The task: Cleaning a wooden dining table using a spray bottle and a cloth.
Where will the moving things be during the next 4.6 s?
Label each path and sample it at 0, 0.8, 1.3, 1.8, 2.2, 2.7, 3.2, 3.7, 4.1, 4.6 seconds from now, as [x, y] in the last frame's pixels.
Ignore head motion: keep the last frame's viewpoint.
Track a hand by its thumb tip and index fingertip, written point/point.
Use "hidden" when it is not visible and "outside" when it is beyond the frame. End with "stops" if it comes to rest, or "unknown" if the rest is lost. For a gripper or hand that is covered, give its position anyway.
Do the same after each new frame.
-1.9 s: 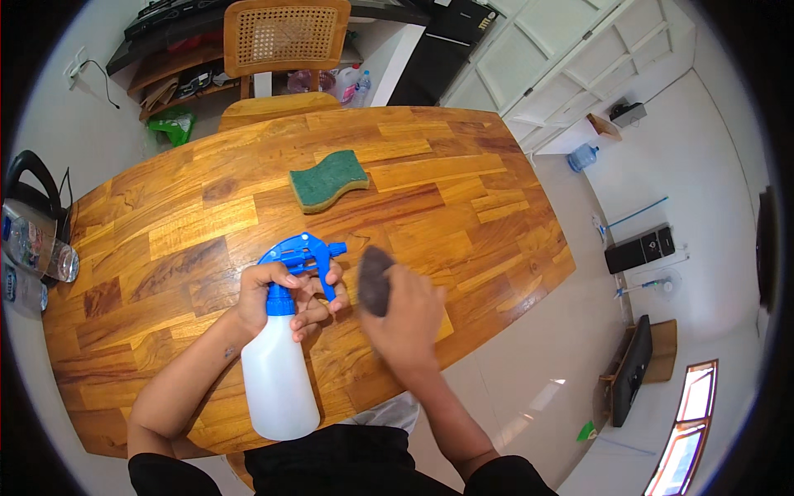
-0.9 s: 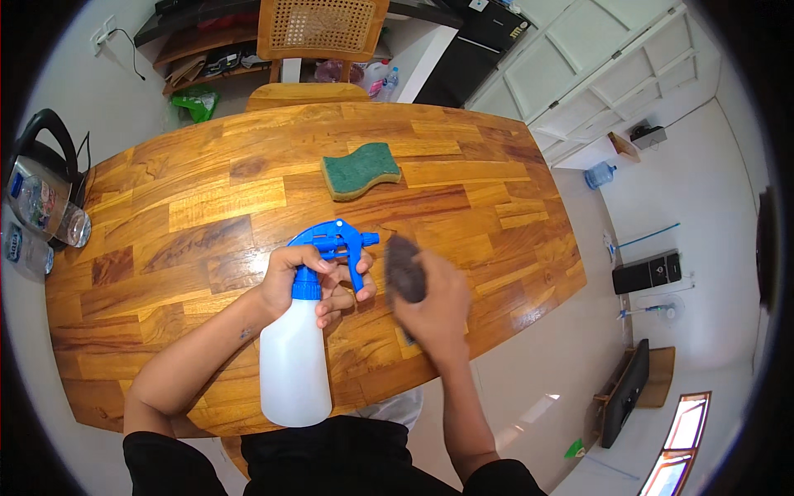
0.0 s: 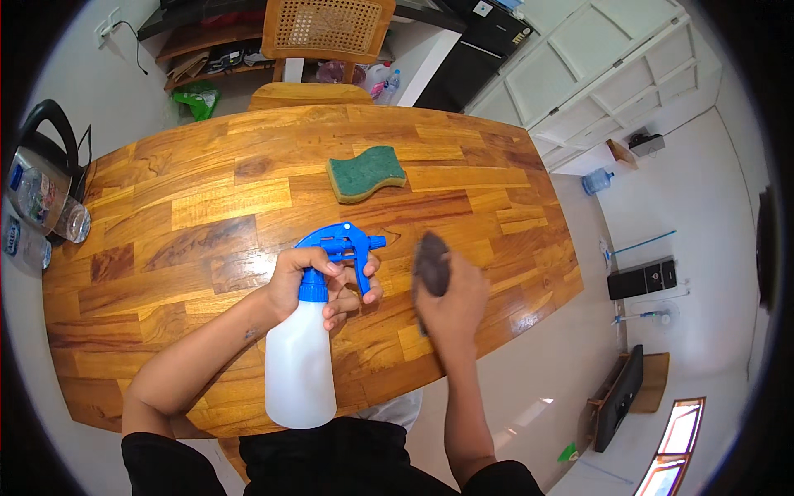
white spray bottle with blue trigger: [305, 329] [305, 327] [305, 328] [303, 329] [305, 327] [305, 329] [304, 328] [304, 328] [347, 371] [353, 377]
dark gray cloth: [431, 273] [481, 263] [470, 295] [476, 293] [400, 324] [465, 286] [506, 280] [411, 308] [456, 329] [411, 350]
left hand: [328, 266]/[366, 271] [326, 267]/[364, 270] [317, 266]/[358, 268] [322, 266]/[360, 269] [317, 265]/[357, 267] [343, 266]/[365, 275] [335, 260]/[359, 277] [334, 263]/[352, 278] [375, 317]/[390, 315] [381, 323]/[393, 318]
right hand: [423, 282]/[446, 259] [473, 262]/[495, 257] [464, 293]/[484, 283] [467, 288]/[486, 285] [396, 330]/[417, 309] [456, 286]/[479, 281] [498, 276]/[515, 273] [411, 322]/[432, 302] [447, 340]/[469, 323] [399, 362]/[425, 344]

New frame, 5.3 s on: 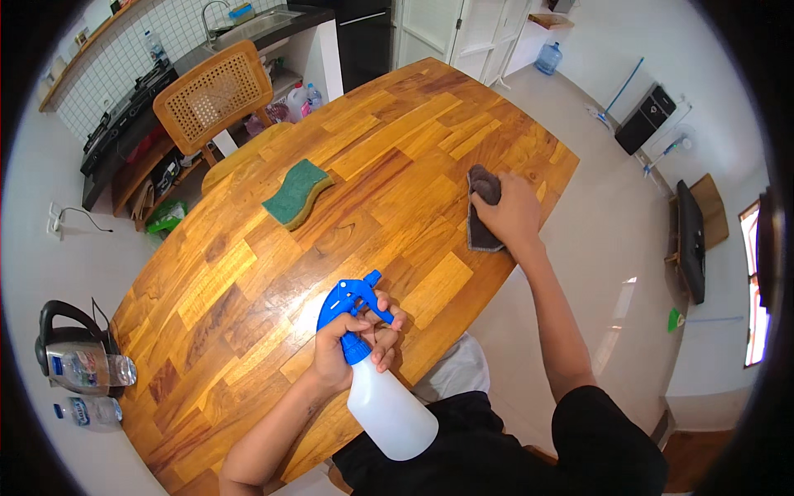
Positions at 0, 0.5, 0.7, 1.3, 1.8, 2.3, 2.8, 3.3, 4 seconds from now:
dark gray cloth: [483, 203] [419, 303] [468, 229] [427, 322] [472, 203] [425, 299] [486, 206] [420, 295] [408, 278]
right hand: [476, 197]/[495, 187] [419, 312]/[426, 285] [458, 226]/[472, 211] [427, 330]/[437, 305] [461, 192]/[480, 187] [423, 306]/[435, 280] [476, 197]/[496, 191] [419, 302]/[428, 274] [407, 282]/[415, 253]

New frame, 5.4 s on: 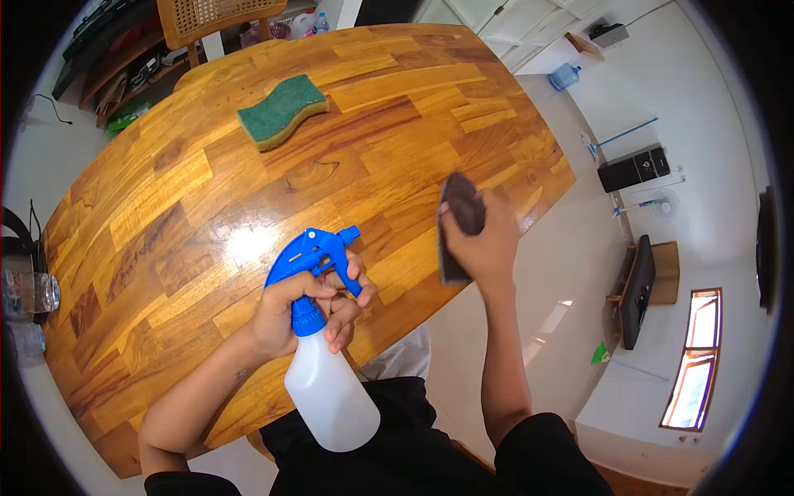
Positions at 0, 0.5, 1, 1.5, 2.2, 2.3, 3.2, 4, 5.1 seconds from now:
white spray bottle with blue trigger: [316, 355] [320, 355] [317, 355] [318, 352] [314, 353] [315, 353] [318, 376] [316, 381] [306, 376]
dark gray cloth: [459, 219] [463, 229] [434, 245] [475, 219] [463, 224] [446, 233] [408, 282] [443, 283] [440, 273]
left hand: [324, 288]/[352, 273] [325, 287]/[353, 271] [329, 292]/[355, 276] [319, 288]/[350, 276] [312, 287]/[344, 273] [312, 287]/[342, 274] [335, 305]/[346, 308] [355, 307]/[364, 319] [341, 307]/[353, 320]
right hand: [449, 206]/[475, 202] [450, 221]/[474, 210] [422, 240]/[445, 228] [461, 207]/[482, 206] [449, 221]/[474, 214] [436, 231]/[463, 220] [399, 287]/[426, 265] [431, 288]/[457, 276] [426, 281]/[451, 258]

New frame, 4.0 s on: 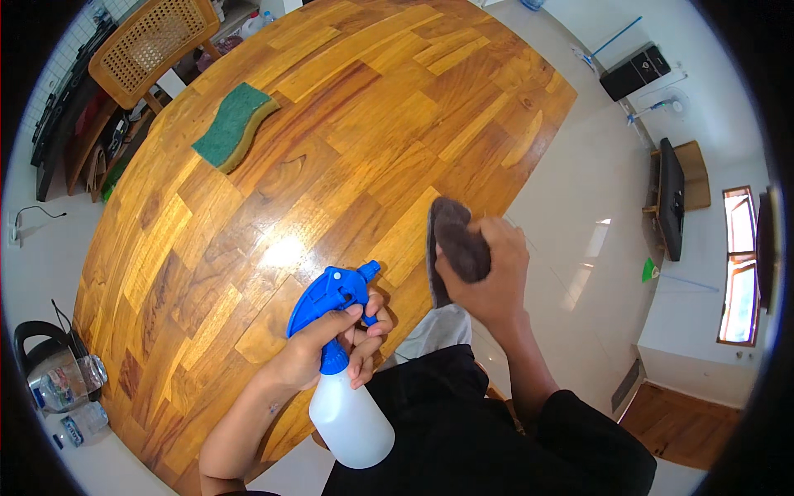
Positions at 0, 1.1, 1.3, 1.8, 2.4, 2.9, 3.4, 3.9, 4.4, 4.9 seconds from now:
dark gray cloth: [455, 247] [449, 237] [403, 298] [492, 170] [438, 242] [422, 256] [486, 177] [409, 286] [503, 156] [418, 278]
left hand: [358, 303]/[374, 311] [341, 308]/[362, 316] [336, 313]/[358, 317] [341, 312]/[364, 315] [339, 319]/[362, 318] [343, 321]/[368, 317] [339, 315]/[366, 314] [334, 318]/[362, 316] [336, 306]/[362, 315] [323, 307]/[355, 316]
right hand: [444, 256]/[468, 235] [437, 249]/[457, 218] [397, 313]/[404, 280] [477, 166]/[493, 156] [426, 245]/[447, 225] [417, 263]/[435, 235] [470, 168]/[489, 155] [408, 296]/[417, 266] [493, 141]/[507, 131] [420, 285]/[431, 255]

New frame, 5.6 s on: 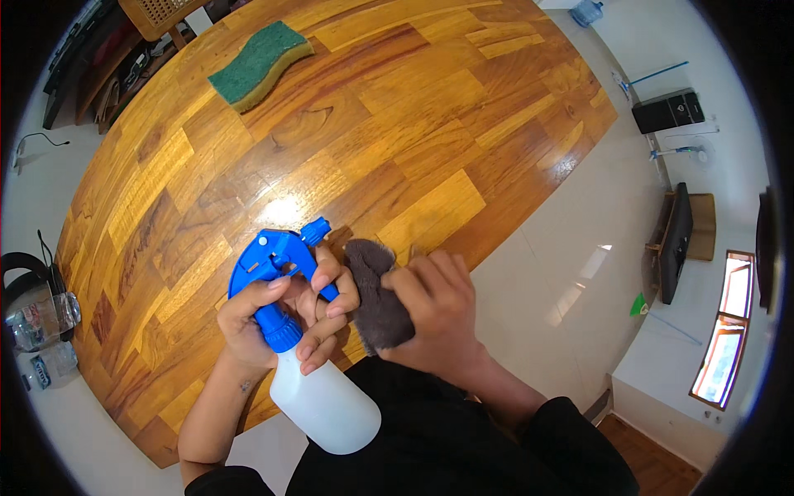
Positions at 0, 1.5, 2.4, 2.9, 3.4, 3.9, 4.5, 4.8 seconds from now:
white spray bottle with blue trigger: [299, 363] [279, 374] stops
dark gray cloth: [378, 298] [445, 247] [436, 267] [526, 196] [370, 347] [505, 202] [452, 252] [517, 199]
left hand: [271, 278]/[314, 286] [278, 297]/[340, 296] [273, 301]/[322, 301] [272, 304]/[321, 299] [268, 304]/[319, 296] [272, 306]/[321, 298] [263, 301]/[316, 298] [266, 298]/[317, 296]
right hand: [384, 319]/[392, 280] [430, 252]/[462, 231] [429, 273]/[456, 252] [509, 199]/[533, 194] [367, 348]/[381, 324] [490, 196]/[516, 188] [440, 255]/[467, 237] [498, 191]/[524, 186]

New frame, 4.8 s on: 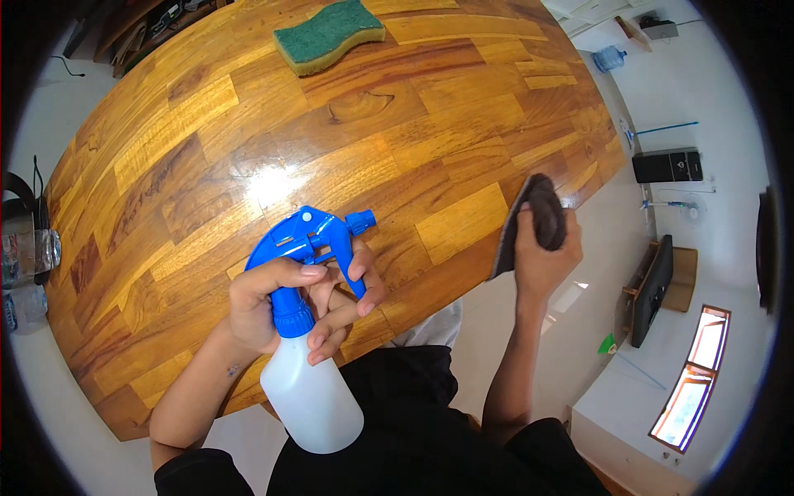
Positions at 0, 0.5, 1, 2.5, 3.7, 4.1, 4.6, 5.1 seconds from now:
dark gray cloth: [533, 221] [464, 245] [456, 253] [529, 194] [414, 276] [538, 195] [421, 263] [511, 200]
left hand: [303, 268]/[350, 276] [302, 271]/[347, 275] [306, 287]/[352, 279] [308, 296]/[358, 276] [313, 294]/[356, 273] [320, 288]/[360, 272] [311, 285]/[352, 269] [303, 281]/[344, 265]
right hand: [518, 210]/[541, 210] [456, 245]/[483, 233] [443, 264]/[474, 246] [519, 186]/[549, 182] [408, 293]/[434, 266] [530, 189]/[552, 189] [421, 276]/[449, 252] [503, 198]/[533, 190]

